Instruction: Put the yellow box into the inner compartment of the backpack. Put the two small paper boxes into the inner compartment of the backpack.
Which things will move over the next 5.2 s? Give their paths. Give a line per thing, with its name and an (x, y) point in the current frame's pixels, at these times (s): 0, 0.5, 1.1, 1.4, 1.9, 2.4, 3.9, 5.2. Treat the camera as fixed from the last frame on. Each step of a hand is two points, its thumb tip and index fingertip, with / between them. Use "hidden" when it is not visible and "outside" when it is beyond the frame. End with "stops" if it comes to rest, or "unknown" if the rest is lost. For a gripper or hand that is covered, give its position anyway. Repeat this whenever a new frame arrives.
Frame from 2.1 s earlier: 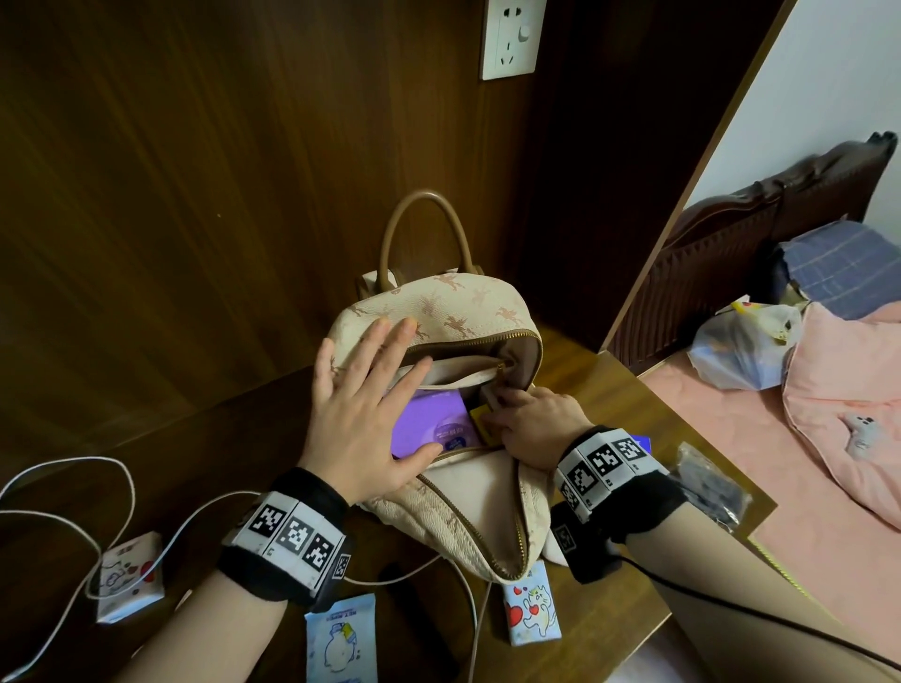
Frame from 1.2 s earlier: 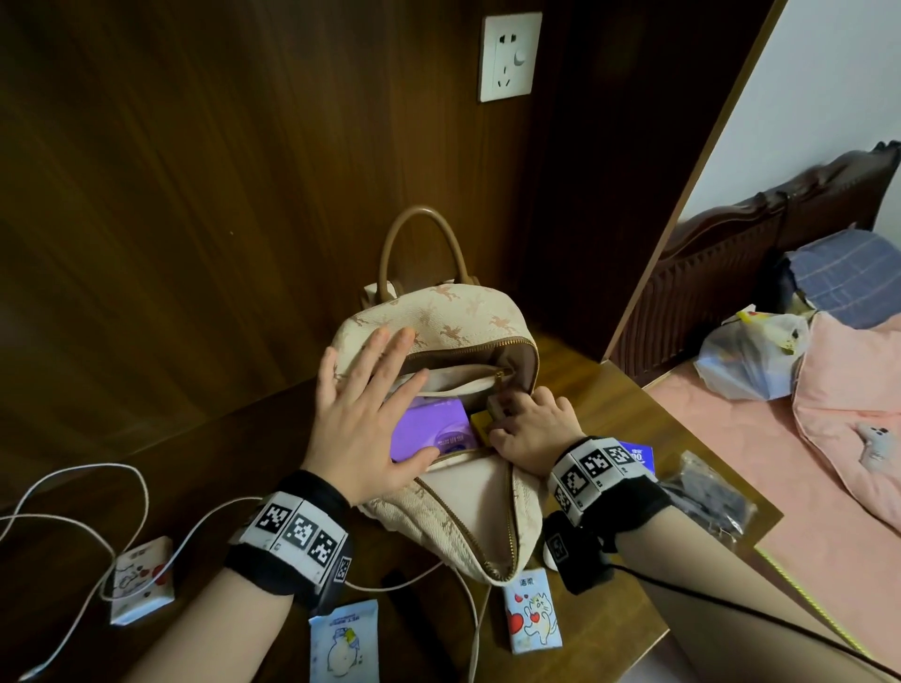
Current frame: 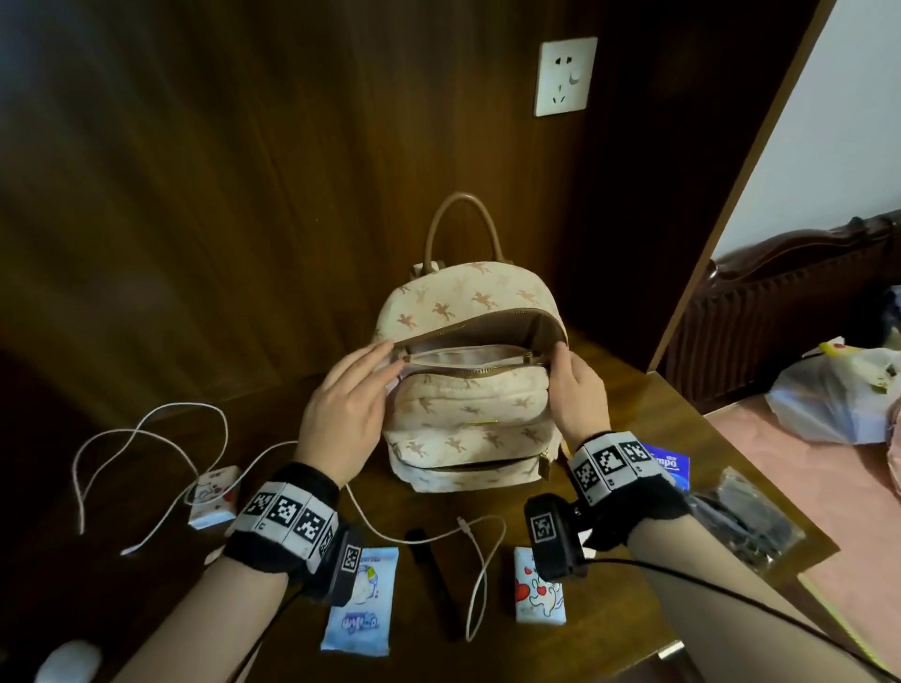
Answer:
cream patterned backpack: (472, 377) (468, 379) (458, 381) (450, 379) (442, 381) (433, 381) (473, 378) (467, 371)
pale pink cartoon tissue pack: (214, 496) (214, 496) (214, 496) (214, 496) (207, 481) (244, 484) (504, 307) (507, 335)
left hand: (378, 388)/(399, 359) (353, 424)/(363, 402) (320, 467)/(322, 440) (280, 485)/(277, 464) (248, 494)/(243, 474) (256, 500)/(245, 480) (419, 330)/(439, 332) (442, 375)/(429, 355)
right hand: (562, 340)/(535, 362) (543, 317)/(519, 325) (499, 307)/(479, 344) (514, 303)/(501, 344) (534, 363)/(519, 371) (496, 393)/(537, 388) (525, 324)/(542, 291) (518, 355)/(538, 338)

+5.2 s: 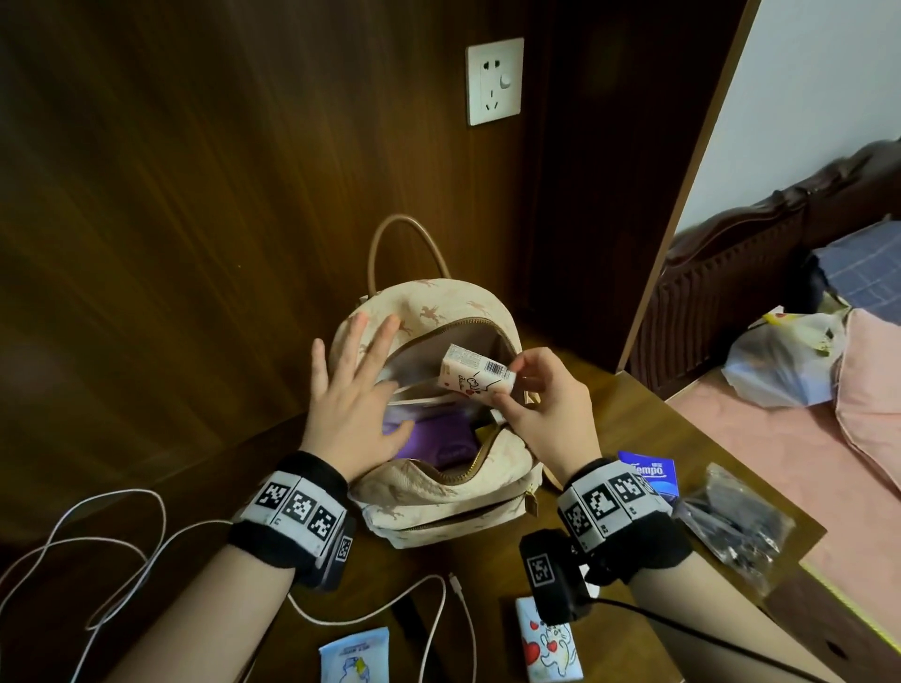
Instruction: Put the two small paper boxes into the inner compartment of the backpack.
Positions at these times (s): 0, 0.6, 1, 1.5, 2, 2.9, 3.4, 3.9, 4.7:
pale pink cartoon tissue pack: (476, 376) (467, 364) (436, 371) (437, 397) (427, 394) hidden hidden hidden hidden
light blue cartoon tissue pack: (549, 642) (549, 642) (549, 642) (549, 642) (549, 642) (549, 642) (549, 642) (549, 643) (582, 396)
left hand: (409, 426)/(391, 403) (402, 421)/(394, 433) (407, 427)/(400, 440) (409, 421)/(401, 432) stops
right hand: (491, 395)/(510, 375) (488, 388)/(496, 369) (477, 387)/(469, 373) (470, 402)/(466, 403) (437, 404)/(441, 411) (564, 419)/(550, 425) (530, 590)/(540, 572) (533, 625)/(540, 590) (592, 399)/(599, 374)

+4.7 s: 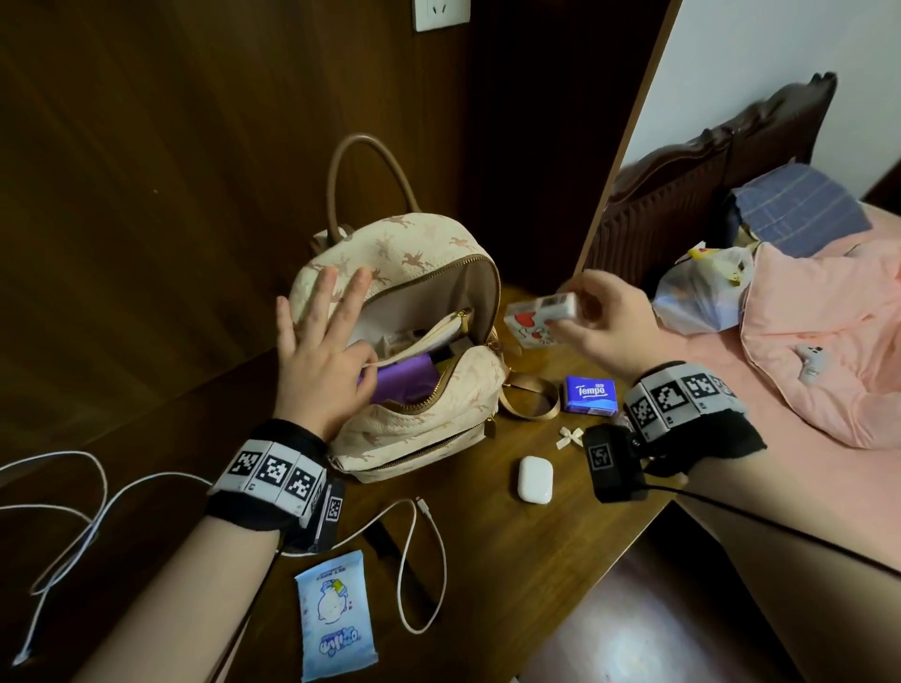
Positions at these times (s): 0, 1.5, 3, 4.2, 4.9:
light blue cartoon tissue pack: (541, 320) (369, 334) stops
left hand: (368, 361)/(361, 367) (343, 372)/(328, 374) (345, 361)/(331, 365) stops
right hand: (550, 322)/(556, 299) (391, 336)/(375, 321) (370, 341)/(388, 326) (373, 349)/(386, 337) (375, 347)/(376, 342)

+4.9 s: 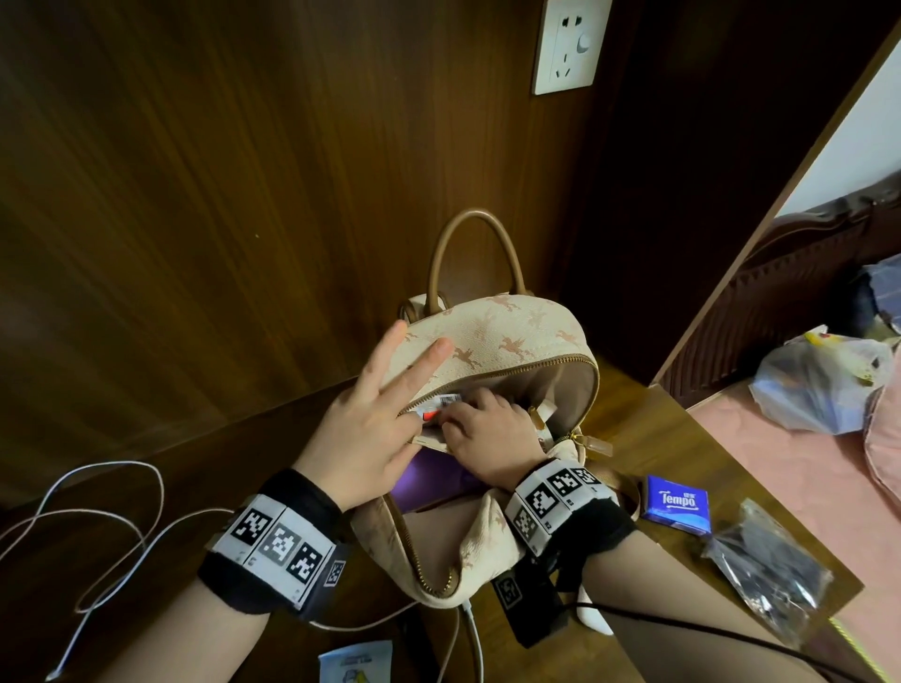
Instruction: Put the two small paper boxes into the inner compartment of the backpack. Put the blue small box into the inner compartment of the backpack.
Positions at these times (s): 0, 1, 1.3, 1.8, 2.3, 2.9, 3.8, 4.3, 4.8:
cream patterned backpack: (472, 434) (475, 429) (470, 426) (490, 441) (497, 453) (500, 463) (495, 449) (487, 449) (480, 446)
light blue cartoon tissue pack: (439, 411) (461, 404) (463, 405) (456, 423) hidden hidden hidden hidden hidden
dark blue Tempo tissue pack: (677, 504) (677, 504) (677, 504) (677, 504) hidden hidden (658, 502) (659, 411) (615, 425)
left hand: (413, 438)/(397, 446) (413, 442)/(400, 449) (414, 439)/(402, 445) (428, 450)/(418, 457) (439, 430)/(436, 441) (443, 451)/(440, 448) (452, 448)/(443, 439) (453, 451)/(427, 417) (427, 452)/(423, 460)
right hand: (442, 419)/(442, 409) (416, 425)/(403, 421) (424, 420)/(413, 414) (494, 409)/(480, 402) (587, 415)/(580, 418) (637, 481)/(644, 459) (662, 501)/(664, 475) (647, 400)/(659, 367) (606, 423)/(603, 377)

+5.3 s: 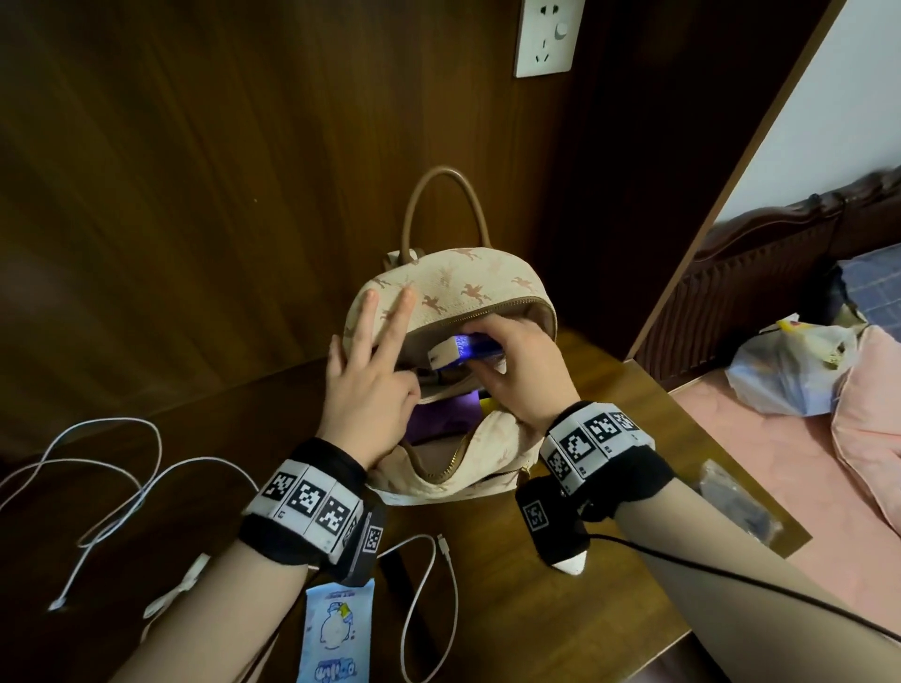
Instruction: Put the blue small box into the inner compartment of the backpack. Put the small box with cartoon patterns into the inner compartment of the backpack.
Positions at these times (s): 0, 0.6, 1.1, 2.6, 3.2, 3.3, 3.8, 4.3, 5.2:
cream patterned backpack: (450, 377) (449, 374) (446, 376) (442, 390) (441, 397) stops
dark blue Tempo tissue pack: (466, 351) (466, 360) (458, 368) hidden hidden hidden hidden hidden hidden
pale pink cartoon tissue pack: hidden hidden hidden hidden outside outside outside outside (185, 367)
left hand: (415, 401)/(406, 411) (419, 401)/(412, 405) (418, 395)/(410, 404) (346, 404)/(350, 400) (41, 564)/(65, 556) outside outside outside (98, 368)/(143, 353)
right hand: (473, 366)/(463, 333) (475, 369)/(474, 337) (477, 366)/(482, 383) (399, 347)/(387, 351) (169, 485)/(157, 488) (128, 521)/(119, 524) outside outside (219, 371)/(219, 335)

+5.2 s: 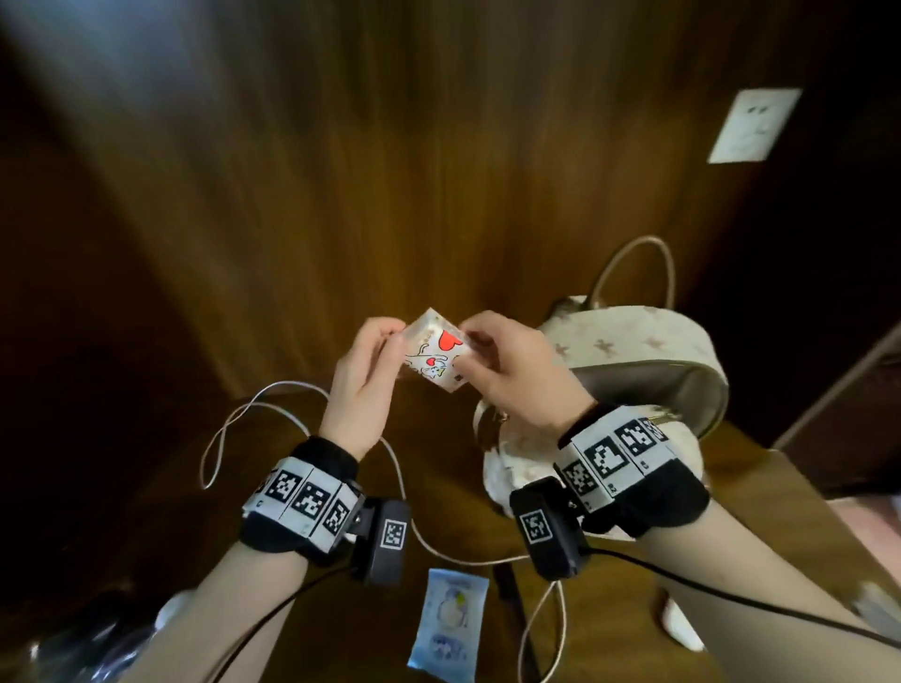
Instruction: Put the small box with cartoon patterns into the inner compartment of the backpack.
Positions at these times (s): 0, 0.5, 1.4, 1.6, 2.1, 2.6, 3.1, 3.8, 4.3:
pale pink cartoon tissue pack: (438, 349) (593, 334) (601, 383) (589, 388) (595, 371) (597, 372) (578, 397) (557, 399) (562, 397)
left hand: (401, 336)/(415, 333) (542, 368)/(531, 377) (559, 412)/(563, 366) (559, 410)/(564, 363) (553, 412)/(555, 360) (544, 403)/(552, 364) (542, 400)/(554, 373) stops
right hand: (454, 358)/(454, 332) (604, 349)/(615, 332) (619, 397)/(625, 373) (600, 405)/(604, 384) (611, 386)/(617, 365) (607, 385)/(620, 368) (604, 416)/(597, 391) (574, 419)/(568, 405) (568, 415)/(577, 405)

